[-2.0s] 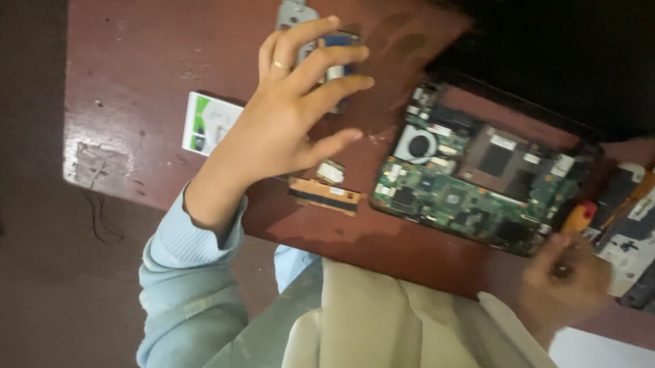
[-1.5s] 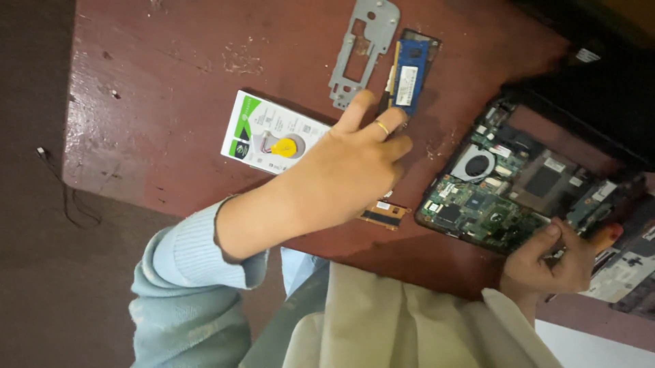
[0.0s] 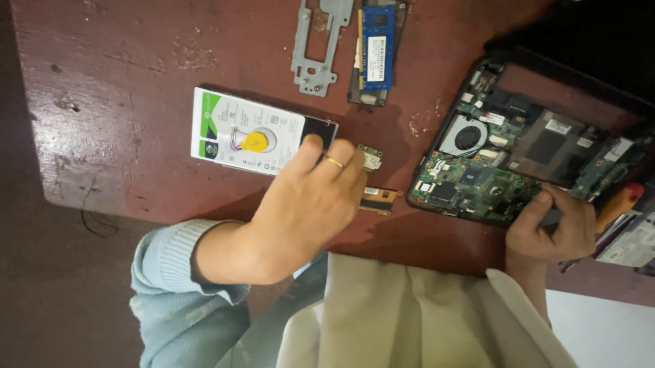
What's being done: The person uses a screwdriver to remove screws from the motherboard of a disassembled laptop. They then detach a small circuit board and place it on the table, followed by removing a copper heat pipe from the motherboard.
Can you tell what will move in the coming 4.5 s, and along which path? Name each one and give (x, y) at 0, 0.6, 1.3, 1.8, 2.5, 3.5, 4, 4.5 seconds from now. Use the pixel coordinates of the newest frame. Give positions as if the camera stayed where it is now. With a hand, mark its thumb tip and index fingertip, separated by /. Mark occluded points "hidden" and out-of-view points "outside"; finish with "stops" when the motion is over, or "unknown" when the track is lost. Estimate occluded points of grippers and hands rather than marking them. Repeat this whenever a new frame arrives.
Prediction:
copper heat pipe plate: (375, 200) (376, 208) (484, 217) (500, 191) (504, 188) (504, 185) (487, 180) (487, 180)
left hand: (348, 180)/(348, 175) (354, 198)/(350, 185) (449, 233)/(462, 190) (478, 202)/(508, 168) (494, 170)/(500, 164) (495, 164)/(486, 171) (444, 177)/(461, 144) (356, 164)/(369, 147)
right hand: (549, 194)/(547, 185) (549, 197)/(547, 188) (554, 215)/(547, 201) (494, 214)/(514, 183) (493, 206)/(517, 184) (497, 205)/(514, 186) (570, 203)/(564, 204) (617, 189)/(604, 194)

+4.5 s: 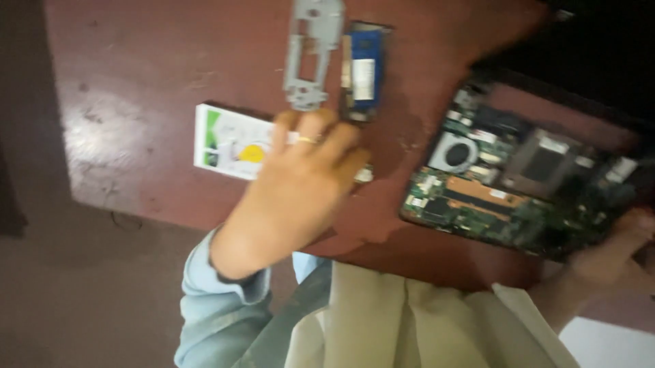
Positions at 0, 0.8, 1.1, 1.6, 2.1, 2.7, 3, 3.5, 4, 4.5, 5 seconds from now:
small wireless card with white label: (363, 174) (366, 177) (428, 215) (448, 213) (439, 205) stops
left hand: (346, 172)/(358, 156) (361, 164)/(356, 165) (428, 201)/(424, 193) (460, 191)/(451, 193) (445, 182)/(445, 181) (446, 179)/(435, 186) (452, 187)/(444, 191) (453, 192)/(449, 195) (454, 189)/(447, 194) (455, 188)/(446, 193) (451, 187)/(440, 193)
right hand: (623, 204)/(611, 209) (634, 212)/(624, 209) (560, 217)/(560, 210) (458, 213)/(458, 205) (441, 213)/(446, 196) (447, 212)/(447, 192) (449, 211)/(453, 201) (457, 210)/(450, 207) (460, 210)/(450, 208) (457, 209)/(450, 207) (454, 209)/(451, 204)

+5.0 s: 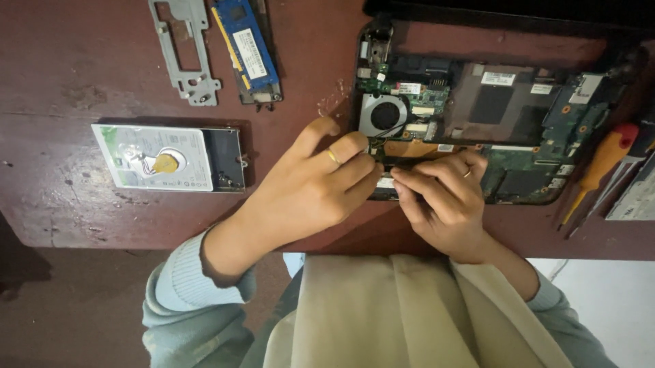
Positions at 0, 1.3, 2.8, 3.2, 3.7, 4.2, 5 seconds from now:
orange screwdriver with red cap: (604, 164) (604, 164) (604, 164) (604, 164) (604, 164) (615, 155) outside
left hand: (372, 161)/(365, 169) (373, 202)/(367, 206) (295, 166)/(292, 177) (298, 170)/(298, 181) (299, 168)/(283, 183) (423, 173)/(424, 166) (595, 182)/(574, 183)
right hand: (396, 182)/(394, 176) (380, 204)/(396, 181) (414, 204)/(436, 193) (411, 202)/(432, 190) (418, 205)/(437, 191) (609, 169)/(622, 160) outside

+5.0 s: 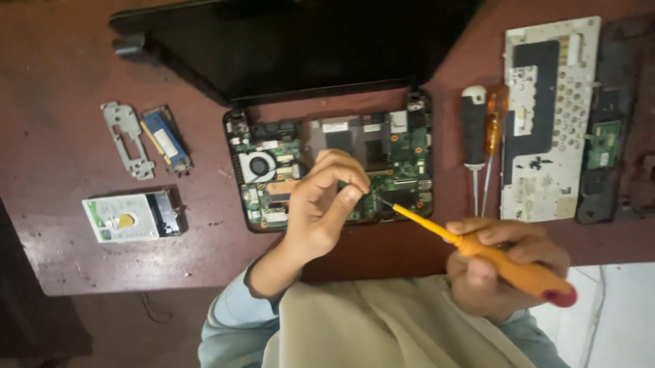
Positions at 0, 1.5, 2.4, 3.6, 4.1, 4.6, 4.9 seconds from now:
orange screwdriver with red cap: (496, 262) (454, 273) (406, 224) (366, 231) (349, 229) (342, 225) (335, 221)
left hand: (357, 189)/(368, 193) (327, 198)/(340, 197) (325, 198)/(307, 175) (335, 235)/(338, 217) (336, 260)/(343, 218) (334, 241)/(336, 192) (328, 246)/(333, 224)
right hand: (479, 260)/(514, 249) (421, 271)/(463, 267) (371, 220)/(393, 213) (340, 280)/(360, 216) (327, 263)/(369, 247) (350, 253)/(330, 239) (318, 259)/(343, 236)

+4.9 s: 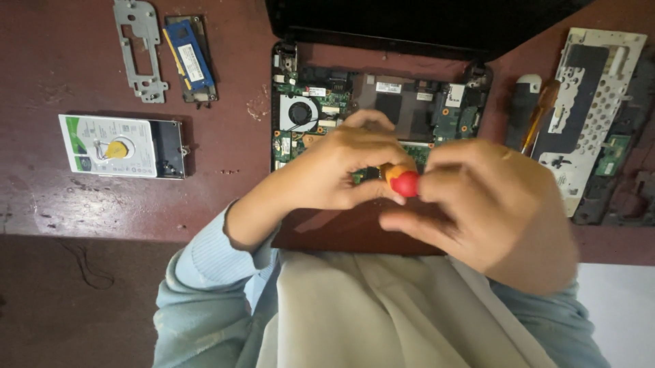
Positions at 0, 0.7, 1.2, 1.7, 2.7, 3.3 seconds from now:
orange screwdriver with red cap: (399, 180) (408, 194) (412, 193) (394, 184) (401, 207) (405, 206)
left hand: (406, 201)/(408, 180) (399, 198)/(406, 182) (405, 220)/(412, 184) (374, 196)/(401, 144) (342, 152)/(363, 146) (345, 150)/(367, 143)
right hand: (386, 215)/(428, 192) (391, 216)/(446, 188) (403, 221)/(428, 195) (419, 221)/(399, 202) (386, 211)/(403, 218) (412, 222)/(413, 236)

